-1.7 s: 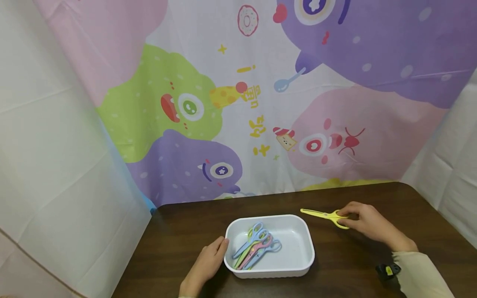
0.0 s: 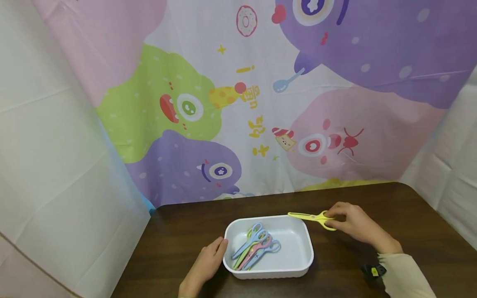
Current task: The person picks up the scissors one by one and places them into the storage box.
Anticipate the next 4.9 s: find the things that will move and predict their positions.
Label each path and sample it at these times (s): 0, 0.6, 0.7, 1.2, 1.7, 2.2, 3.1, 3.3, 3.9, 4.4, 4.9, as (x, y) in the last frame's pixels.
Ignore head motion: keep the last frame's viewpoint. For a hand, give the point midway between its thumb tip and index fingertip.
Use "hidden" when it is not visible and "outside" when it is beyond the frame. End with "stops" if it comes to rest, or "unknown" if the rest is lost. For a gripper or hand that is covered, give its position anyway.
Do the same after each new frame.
yellow scissors: (316, 219) (310, 217) (310, 218) (304, 218) (302, 217) (299, 217) (290, 219) (288, 222) (288, 225) (285, 229) (276, 236)
right hand: (318, 217) (313, 216) (312, 216) (306, 215) (305, 214) (302, 213) (293, 214) (291, 216) (290, 219) (287, 220) (281, 223)

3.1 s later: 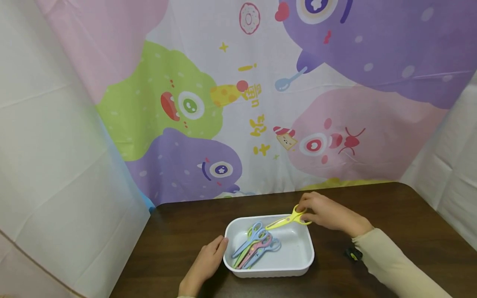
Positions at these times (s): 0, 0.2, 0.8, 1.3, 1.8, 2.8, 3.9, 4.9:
yellow scissors: (291, 219) (288, 221) (289, 225) (286, 228) (277, 236) (271, 245) (264, 248) (265, 250)
right hand: (293, 214) (291, 215) (291, 218) (288, 219) (282, 223) (275, 232) (267, 236) (264, 238)

